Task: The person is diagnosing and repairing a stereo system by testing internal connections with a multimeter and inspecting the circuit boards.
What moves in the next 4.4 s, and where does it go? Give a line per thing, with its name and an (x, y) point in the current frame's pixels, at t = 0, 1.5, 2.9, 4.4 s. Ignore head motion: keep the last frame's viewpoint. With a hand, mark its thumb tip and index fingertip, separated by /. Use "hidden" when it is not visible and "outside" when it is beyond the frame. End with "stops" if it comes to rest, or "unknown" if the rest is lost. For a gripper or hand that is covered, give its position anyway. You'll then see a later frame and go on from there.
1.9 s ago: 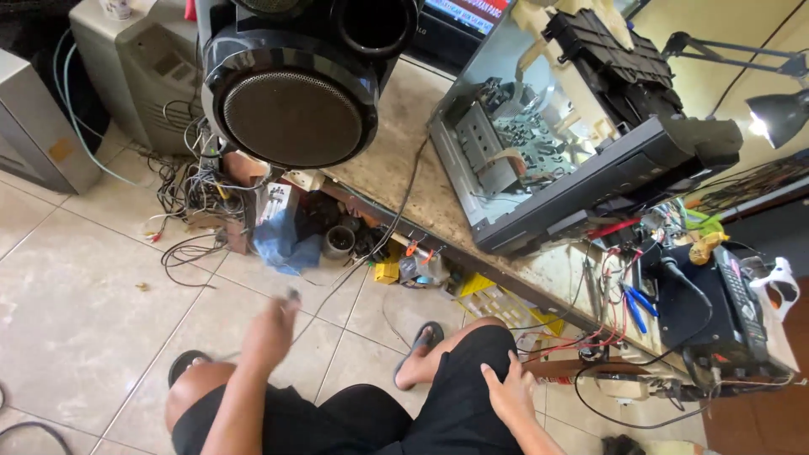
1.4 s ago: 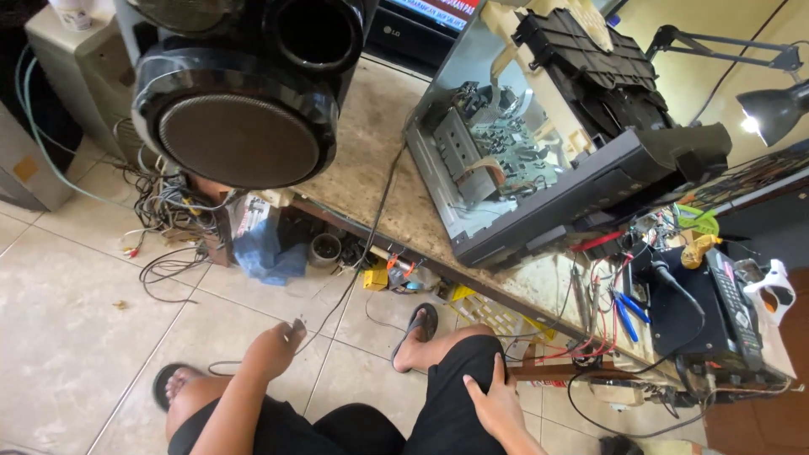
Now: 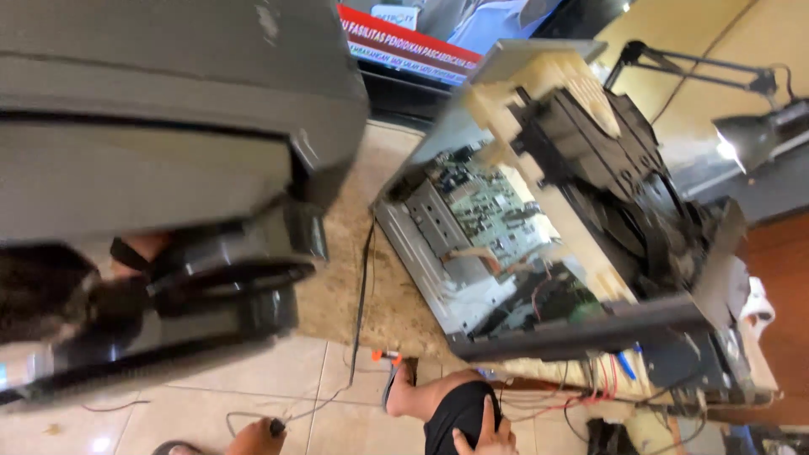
black power cord with plug: (276, 427) (289, 414) outside outside
open stereo unit: (556, 215) (556, 215) (556, 215) (575, 232)
left hand: (286, 430)/(271, 430) (298, 420)/(281, 417) (377, 434)/(364, 453) (440, 335)/(429, 317)
right hand: (456, 422)/(487, 396) (472, 451)/(505, 415) (536, 443)/(557, 414) (712, 331)/(775, 272)

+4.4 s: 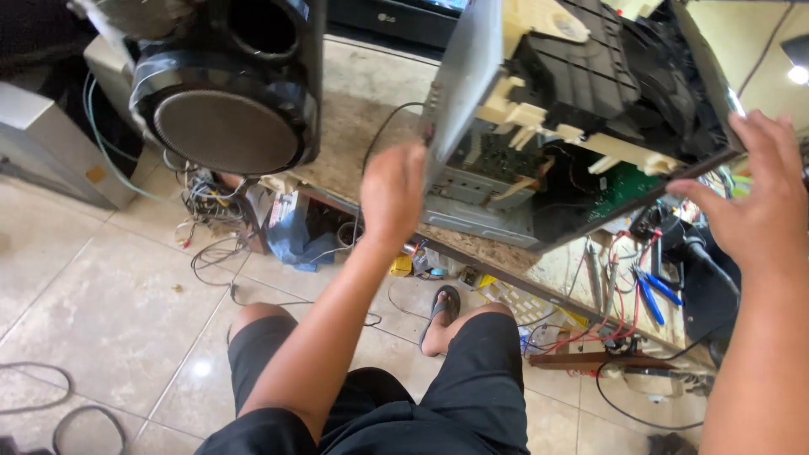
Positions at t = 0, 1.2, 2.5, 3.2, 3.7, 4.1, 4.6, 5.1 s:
open stereo unit: (569, 120) (569, 126) (566, 118) (566, 117) (569, 114) (577, 118) (558, 79) (551, 77)
left hand: (414, 150)/(416, 152) (412, 138)/(425, 131) (413, 152)/(414, 147) (399, 140)/(407, 141) (413, 195)/(390, 196) (410, 223)/(379, 215) (413, 189)/(394, 186) (421, 171)/(392, 168)
right hand: (674, 185)/(732, 116) (670, 186)/(736, 118) (670, 187)/(734, 124) (669, 185)/(733, 125) (668, 188)/(736, 121) (672, 181)/(740, 113) (659, 120)/(712, 57) (641, 101)/(703, 43)

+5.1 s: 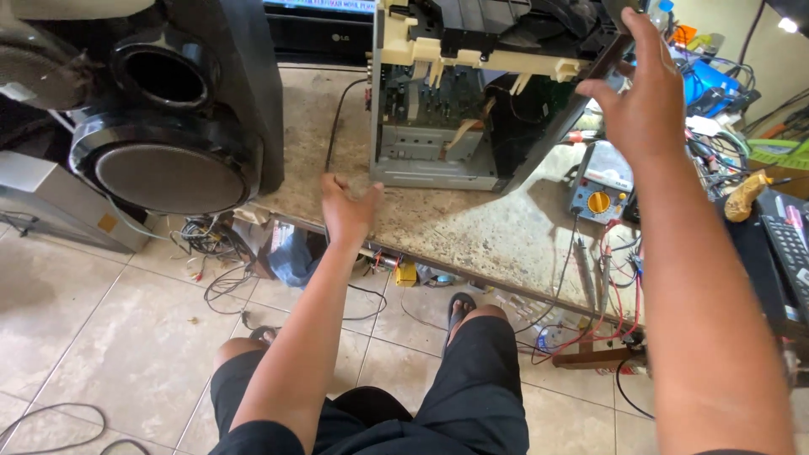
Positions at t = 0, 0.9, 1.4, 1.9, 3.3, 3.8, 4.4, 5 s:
open stereo unit: (480, 76) (478, 100) stops
left hand: (378, 187)/(348, 188) (461, 220)/(450, 217) (462, 229)/(456, 223) (464, 230)/(456, 224) (468, 233)/(468, 228) (470, 239)/(468, 231) (463, 223)/(464, 222) (461, 219)/(459, 217)
right hand: (582, 85)/(629, 16) (478, 220)/(470, 215) (479, 217)/(475, 221) (492, 214)/(484, 213) (483, 219)/(479, 209) (474, 222)/(472, 218) (506, 213)/(501, 216) (487, 218)/(483, 209)

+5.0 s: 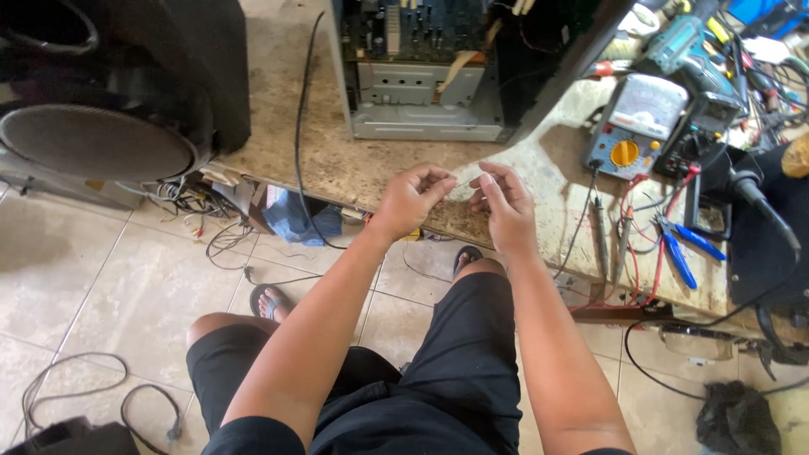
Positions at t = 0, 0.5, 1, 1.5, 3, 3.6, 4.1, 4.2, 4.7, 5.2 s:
left hand: (454, 181)/(452, 176) (453, 183)/(452, 179) (451, 180)/(451, 176) (450, 185)/(449, 180) (436, 177)/(439, 175) (436, 178)/(440, 176) (434, 175)/(439, 173) (435, 181)/(443, 176) (441, 179)/(439, 171) (438, 174)/(442, 159)
right hand: (485, 179)/(482, 167) (473, 185)/(471, 182) (492, 175)/(484, 179) (475, 186)/(472, 188) (392, 48)/(394, 26) (402, 43)/(393, 24) (399, 36)/(388, 17) (409, 48)/(406, 39) (521, 259)/(528, 250) (588, 258)/(613, 255)

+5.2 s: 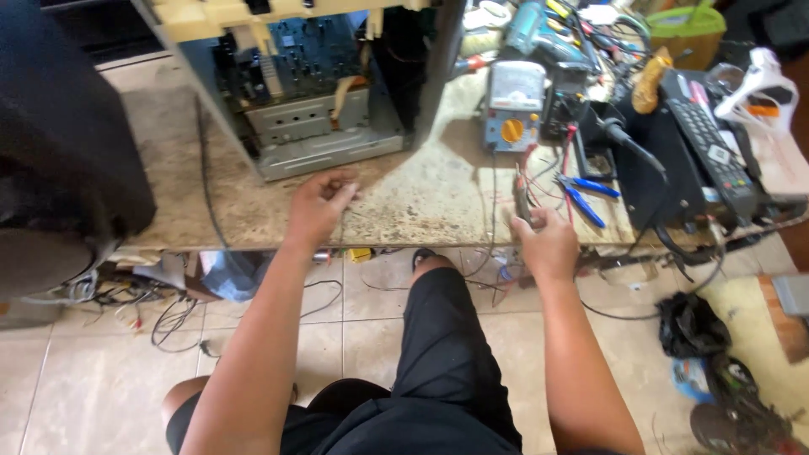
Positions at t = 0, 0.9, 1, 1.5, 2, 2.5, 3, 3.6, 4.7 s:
small thin wire piece: hidden (381, 188) (383, 187) (391, 197) (399, 207) (385, 201) (389, 200) (391, 199) (396, 206)
black test probe: (522, 202) (405, 215) (407, 216) (407, 228) (414, 240) stops
red test probe: (532, 205) (429, 225) (432, 228) (425, 243) (432, 229) (403, 218) (404, 209) (402, 200) (407, 217)
left hand: (355, 188)/(355, 173) (378, 190)/(381, 179) (380, 188)/(382, 179) (393, 197)/(387, 195) (397, 209)/(397, 204) (394, 213)/(390, 208) (398, 214)/(398, 209) (399, 213)/(398, 210) (399, 206)/(394, 203)
right hand: (513, 223)/(532, 215) (425, 238)/(431, 229) (425, 239)/(432, 231) (420, 254)/(427, 245) (409, 214)/(405, 209) (395, 202)/(385, 185) (397, 202)/(382, 186) (397, 199)/(385, 186) (401, 230)/(404, 223)

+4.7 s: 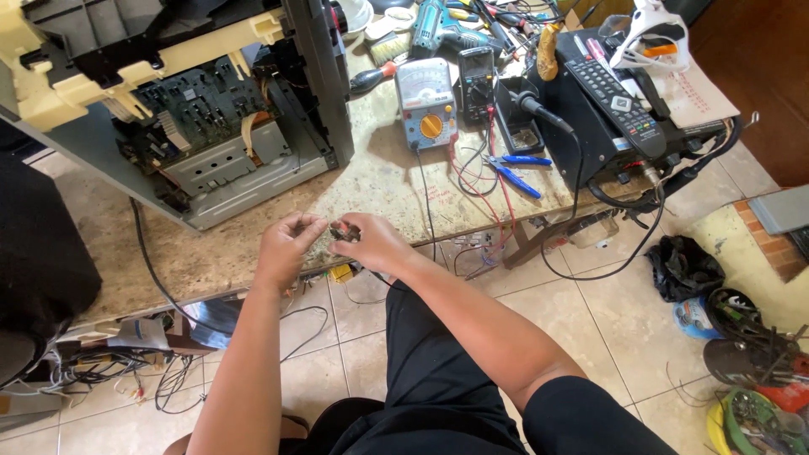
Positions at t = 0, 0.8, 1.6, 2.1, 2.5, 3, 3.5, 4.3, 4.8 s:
black test probe: (360, 253) (366, 197) stops
red test probe: (345, 231) (399, 203) stops
analog multimeter with yellow dial: (427, 104) (423, 104) (386, 107) stops
black digital multimeter: (477, 86) (477, 86) (481, 75) (431, 130) stops
thin black multimeter lead: hidden hidden (437, 217) (437, 217) (437, 217) (437, 217) (437, 217) (470, 169) (434, 225)
right hand: (337, 246)/(341, 238) (406, 117)/(451, 81) (454, 78)/(475, 51) (417, 113)/(433, 86) (431, 142)/(432, 136) (431, 137)/(433, 136) (453, 137)/(456, 132) (462, 162)/(464, 162) (433, 279)/(436, 278)

